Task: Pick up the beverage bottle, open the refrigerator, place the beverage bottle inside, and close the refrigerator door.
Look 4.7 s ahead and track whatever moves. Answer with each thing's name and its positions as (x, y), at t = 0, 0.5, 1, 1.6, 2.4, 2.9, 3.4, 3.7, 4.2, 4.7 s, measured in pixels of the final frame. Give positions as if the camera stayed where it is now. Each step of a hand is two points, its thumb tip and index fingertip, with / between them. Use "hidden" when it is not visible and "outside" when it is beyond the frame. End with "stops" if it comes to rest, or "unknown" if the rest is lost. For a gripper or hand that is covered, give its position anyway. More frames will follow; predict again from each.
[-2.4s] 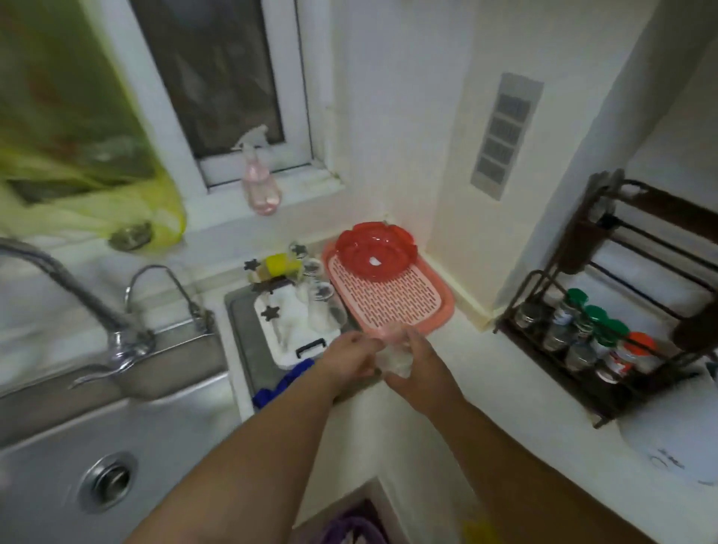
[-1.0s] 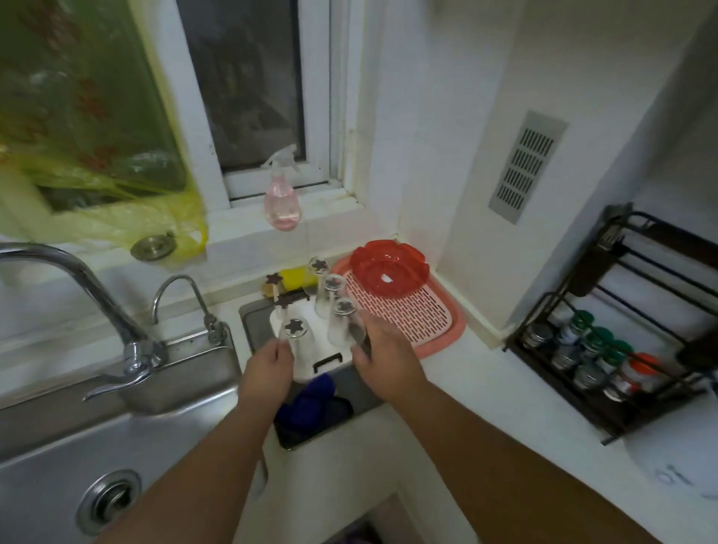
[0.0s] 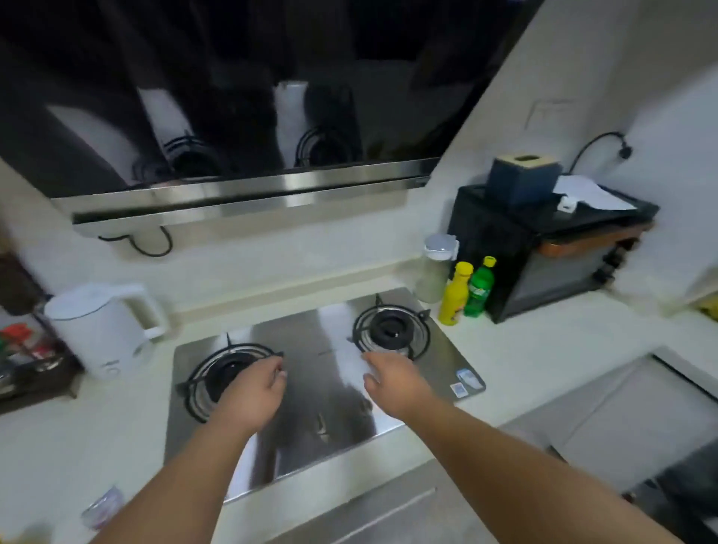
yellow drink bottle: (454, 296) (454, 296) (462, 296) (539, 324) (558, 326) stops
green soda bottle: (479, 288) (479, 288) (511, 306) (554, 331) (578, 332) stops
left hand: (282, 373)/(284, 366) (482, 314)/(461, 300) (475, 297)/(467, 288) (549, 327)/(542, 313) outside outside outside outside unknown
right hand: (366, 375)/(364, 358) (505, 306)/(507, 285) (494, 284)/(484, 271) (571, 312)/(567, 302) outside outside outside outside unknown

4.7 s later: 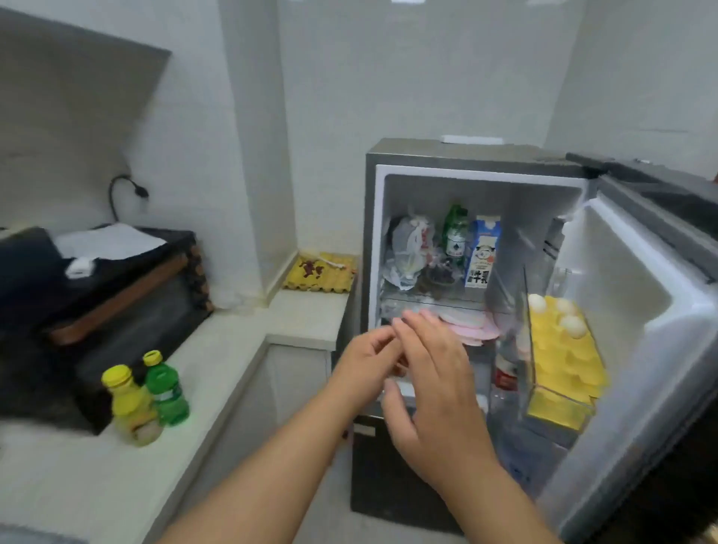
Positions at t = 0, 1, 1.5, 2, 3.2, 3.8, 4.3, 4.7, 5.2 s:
yellow drink bottle: (132, 407) (171, 378) (417, 294) (457, 255) (455, 264) (455, 264) hidden hidden hidden
green soda bottle: (165, 389) (206, 381) (444, 299) (479, 263) (477, 265) (477, 265) hidden hidden hidden
dark refrigerator door: (611, 359) (611, 359) (611, 359) (611, 359) (611, 359) (610, 398) (480, 332) (466, 300) (464, 283)
left hand: (409, 338)/(423, 340) (185, 388)/(187, 377) (418, 308)/(422, 292) (459, 267)/(458, 265) (453, 416)/(466, 410) (478, 511)/(492, 498) (381, 436)/(391, 418) (358, 352)/(360, 331) (355, 339)/(359, 313)
right hand: (391, 382)/(399, 319) (193, 381)/(203, 368) (428, 298)/(445, 285) (468, 260)/(484, 256) (439, 429)/(443, 434) outside (371, 470)/(391, 451) (349, 352)/(371, 329) (349, 334)/(366, 310)

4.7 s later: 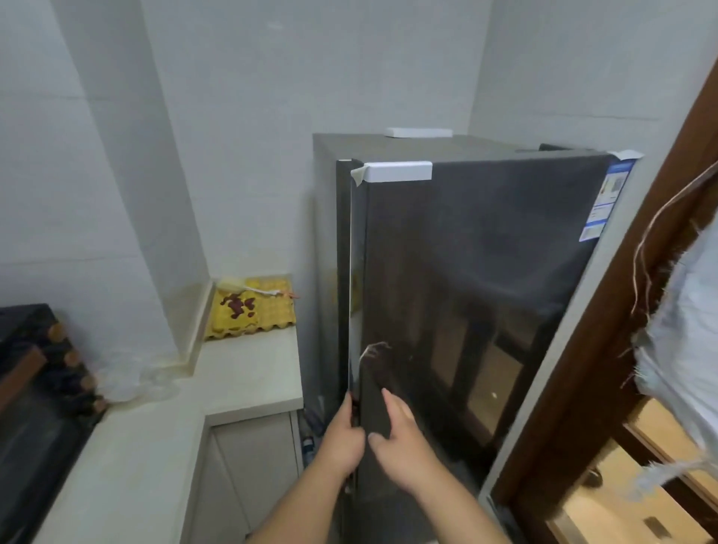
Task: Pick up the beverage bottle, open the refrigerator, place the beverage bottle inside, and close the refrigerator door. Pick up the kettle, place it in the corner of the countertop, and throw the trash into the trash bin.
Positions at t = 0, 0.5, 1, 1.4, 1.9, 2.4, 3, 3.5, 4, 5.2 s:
dark refrigerator door: (471, 320) (462, 298) (427, 291) hidden hidden hidden hidden hidden hidden hidden
left hand: (375, 424)/(363, 390) (355, 399)/(347, 360) (316, 437)/(320, 405) outside unknown
right hand: (373, 435)/(384, 389) (355, 402)/(364, 361) (342, 437)/(332, 407) outside outside outside unknown

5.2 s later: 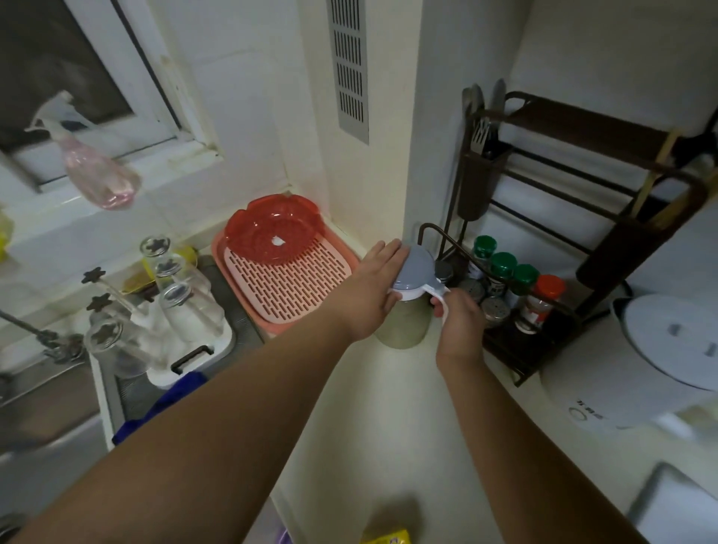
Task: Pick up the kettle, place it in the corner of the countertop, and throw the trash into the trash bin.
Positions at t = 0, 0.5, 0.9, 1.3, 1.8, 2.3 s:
yellow drink carton: (388, 538) (388, 538) outside outside outside outside
left hand: (399, 291)/(402, 242) (401, 336)/(393, 288) outside/(400, 515) outside outside outside
right hand: (446, 299)/(439, 302) (466, 316)/(463, 308) outside outside outside outside

